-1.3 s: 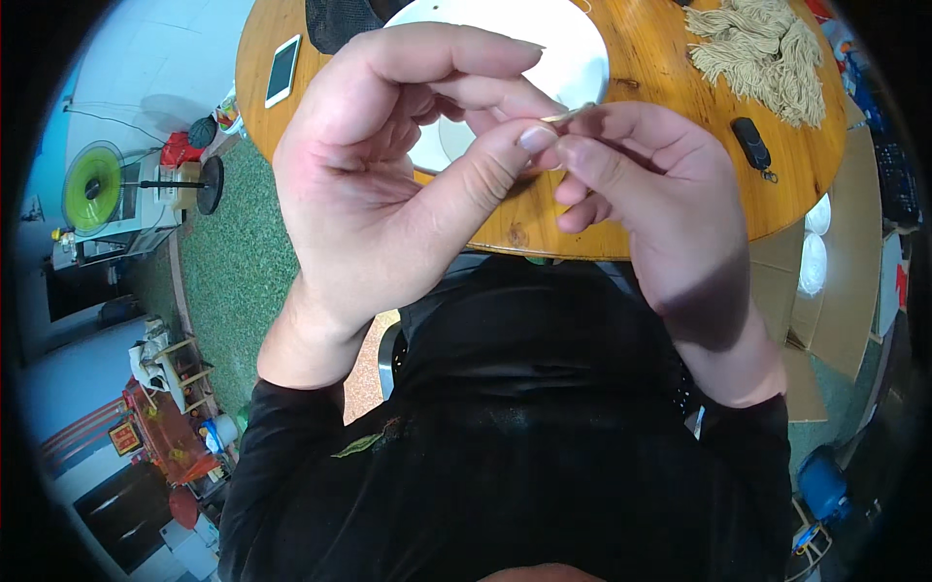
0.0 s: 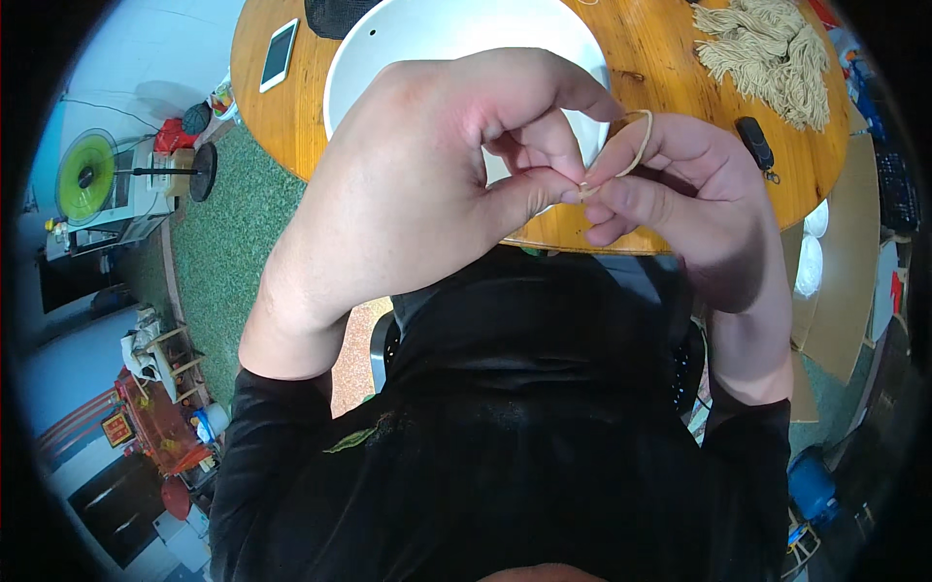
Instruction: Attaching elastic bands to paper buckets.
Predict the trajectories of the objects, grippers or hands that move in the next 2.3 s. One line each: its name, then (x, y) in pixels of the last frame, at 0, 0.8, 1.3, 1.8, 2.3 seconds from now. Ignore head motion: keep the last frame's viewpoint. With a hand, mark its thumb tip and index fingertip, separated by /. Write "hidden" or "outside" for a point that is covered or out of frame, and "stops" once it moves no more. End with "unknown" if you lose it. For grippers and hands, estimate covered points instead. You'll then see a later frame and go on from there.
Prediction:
beige elastic band: (635, 154) (633, 170) (629, 184) (626, 197) (651, 202)
left hand: (554, 181)/(595, 108) (555, 183)/(580, 135) (563, 170)/(561, 163) (504, 144)/(506, 142) (567, 238)/(639, 151)
right hand: (603, 187)/(595, 176) (592, 177)/(597, 168) (579, 187)/(596, 171) (592, 220)/(619, 202) (596, 224)/(618, 214)

